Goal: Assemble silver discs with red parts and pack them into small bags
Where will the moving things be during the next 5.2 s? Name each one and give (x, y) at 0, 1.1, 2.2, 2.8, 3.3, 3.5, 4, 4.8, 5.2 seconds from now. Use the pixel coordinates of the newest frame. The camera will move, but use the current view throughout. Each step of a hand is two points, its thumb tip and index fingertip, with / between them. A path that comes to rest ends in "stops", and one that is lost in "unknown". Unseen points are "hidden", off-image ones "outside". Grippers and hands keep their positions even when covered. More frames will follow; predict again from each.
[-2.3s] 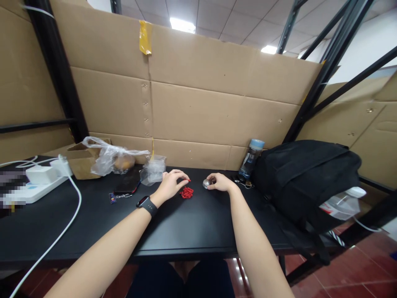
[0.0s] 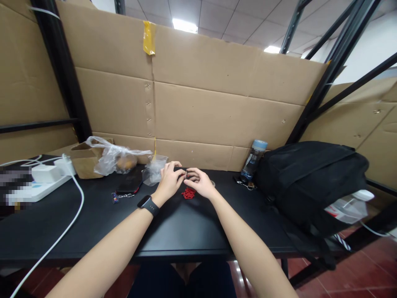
silver disc: (187, 175) (188, 178) (197, 180) stops
silver disc: hidden hidden hidden (209, 183) (208, 184) (208, 184) (205, 180) (188, 175) (188, 176)
small red part: (185, 174) (189, 178) (198, 179) (199, 179) (199, 179) (199, 179) (199, 179) hidden hidden
small red part: hidden hidden hidden hidden (191, 190) (191, 186) (189, 181) (185, 176) (186, 176)
left hand: (184, 175)/(185, 175) (190, 185)/(190, 174) (187, 186)/(191, 185) (192, 189)/(193, 188) (191, 190)/(191, 191) (190, 186)/(191, 186) (189, 182)/(188, 180) (185, 176)/(186, 176) (185, 177)/(186, 177)
right hand: (185, 182)/(187, 172) (191, 179)/(190, 181) (201, 176)/(200, 179) (211, 190)/(208, 181) (211, 190)/(207, 181) (211, 190)/(207, 181) (206, 187)/(203, 179) (186, 183)/(189, 171) (186, 184)/(190, 173)

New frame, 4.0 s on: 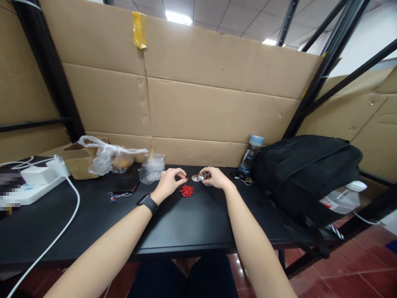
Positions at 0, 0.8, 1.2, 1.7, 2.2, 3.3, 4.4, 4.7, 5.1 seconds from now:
silver disc: (203, 176) (185, 173) (185, 173) (186, 173) (186, 174) (186, 176) (195, 185) stops
small red part: (186, 178) (183, 174) (183, 173) (185, 173) (187, 174) (189, 177) (197, 182) stops
left hand: (186, 180)/(186, 178) (182, 174)/(183, 174) (182, 174)/(183, 174) (183, 175)/(184, 175) (184, 178)/(186, 174) (187, 184)/(187, 173) (180, 181)/(181, 180) (157, 169)/(160, 165) (142, 168)/(141, 168)
right hand: (204, 183)/(200, 176) (183, 181)/(185, 168) (183, 181)/(187, 170) (188, 175)/(187, 177) (188, 175)/(187, 178) (193, 176)/(193, 178) (197, 177)/(198, 179) (198, 180)/(198, 179) (199, 180)/(198, 178)

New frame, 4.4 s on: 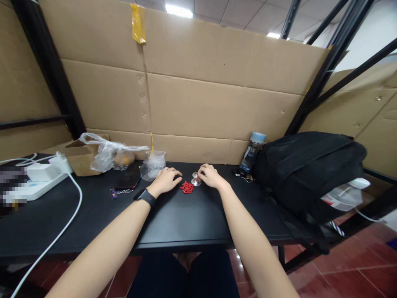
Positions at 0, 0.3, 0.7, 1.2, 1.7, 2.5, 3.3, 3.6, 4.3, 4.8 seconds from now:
silver disc: (195, 175) (195, 175) (195, 175) (195, 175) (195, 175) hidden (195, 171) (196, 165) (188, 165) (189, 168)
silver disc: (196, 182) (196, 182) (196, 182) (196, 181) (196, 181) (198, 182) (193, 172) (183, 164) (186, 166) (186, 169)
small clear bag: hidden hidden hidden (159, 166) (185, 168) stops
left hand: (181, 178)/(182, 177) (158, 166)/(161, 162) (143, 165)/(142, 165) (164, 173)/(163, 175) (186, 172)/(188, 174) (197, 182)/(201, 181) (193, 167)/(192, 170) (181, 166)/(181, 167) (185, 165)/(186, 166) (185, 168)/(186, 169)
right hand: (198, 174)/(198, 176) (199, 177)/(198, 176) (199, 177)/(198, 175) (199, 178)/(197, 175) (198, 179)/(197, 176) (199, 173)/(197, 173) (199, 172)/(198, 173) (199, 165)/(199, 167) (190, 166)/(191, 167) (189, 170)/(191, 167)

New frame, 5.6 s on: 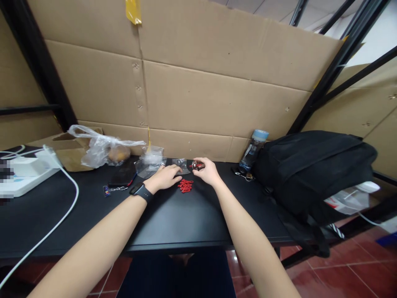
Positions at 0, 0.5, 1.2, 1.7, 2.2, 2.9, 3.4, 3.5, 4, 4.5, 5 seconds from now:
silver disc: (198, 166) (201, 169) (197, 171) (196, 172) (196, 175) hidden hidden hidden hidden hidden hidden
silver disc: (195, 166) (196, 170) (193, 174) (192, 175) (191, 175) hidden hidden hidden hidden hidden hidden
small clear bag: (181, 165) (181, 165) (183, 167) (184, 167) (183, 167) (183, 167) (184, 167) (184, 168) (186, 167) (188, 167) (189, 170)
left hand: (181, 177)/(183, 173) (187, 176)/(188, 176) (187, 176)/(188, 179) (188, 176)/(188, 180) (187, 174)/(189, 179) (188, 174)/(189, 179) (188, 174)/(191, 179) (188, 174)/(191, 180) (188, 174)/(191, 181) (188, 172)/(189, 183) (183, 173)/(186, 170)
right hand: (194, 171)/(193, 161) (197, 175)/(195, 166) (192, 178)/(194, 172) (189, 179)/(194, 176) (194, 179)/(192, 175) (192, 177)/(190, 177) (192, 173)/(192, 175) (191, 173)/(192, 175) (191, 170)/(194, 166) (192, 168)/(195, 163) (198, 175)/(196, 169)

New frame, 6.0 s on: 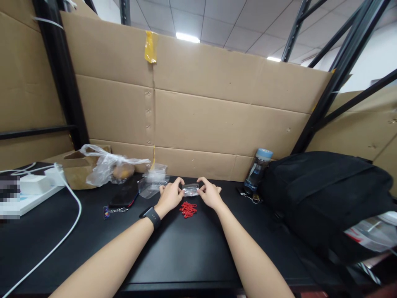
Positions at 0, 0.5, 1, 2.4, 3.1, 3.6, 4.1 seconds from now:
small clear bag: (191, 190) (190, 193) (191, 191) (188, 188) (171, 176) stops
small clear bag: hidden hidden hidden hidden hidden (161, 182) (185, 176)
left hand: (183, 191)/(184, 186) (182, 192)/(189, 192) (184, 191)/(188, 191) (179, 199)/(184, 193) (178, 199)/(181, 195) (157, 186)/(161, 188) (183, 182)/(187, 183)
right hand: (200, 192)/(197, 184) (200, 193)/(192, 191) (198, 195)/(194, 189) (192, 191)/(192, 187) (173, 179)/(173, 175) (208, 192)/(205, 188) (209, 202)/(206, 191)

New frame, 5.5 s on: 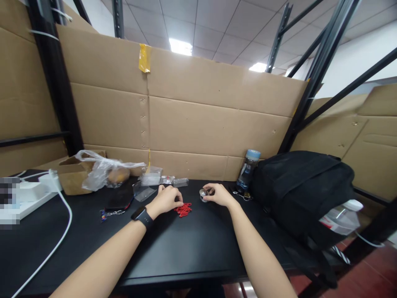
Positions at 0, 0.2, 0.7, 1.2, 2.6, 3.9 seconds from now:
silver disc: (203, 193) (203, 192) (203, 189) (198, 189) (188, 186) (189, 188)
small red part: (182, 204) (182, 202) (183, 190) (183, 192) (186, 186) (189, 189)
left hand: (185, 202)/(181, 203) (182, 201)/(181, 205) (182, 190)/(182, 192) (183, 191)/(184, 192) (187, 187)/(188, 189) (188, 189)/(189, 190)
right hand: (205, 200)/(203, 190) (204, 198)/(203, 188) (204, 196)/(201, 187) (198, 196)/(196, 184) (187, 196)/(190, 184) (190, 192)/(191, 192)

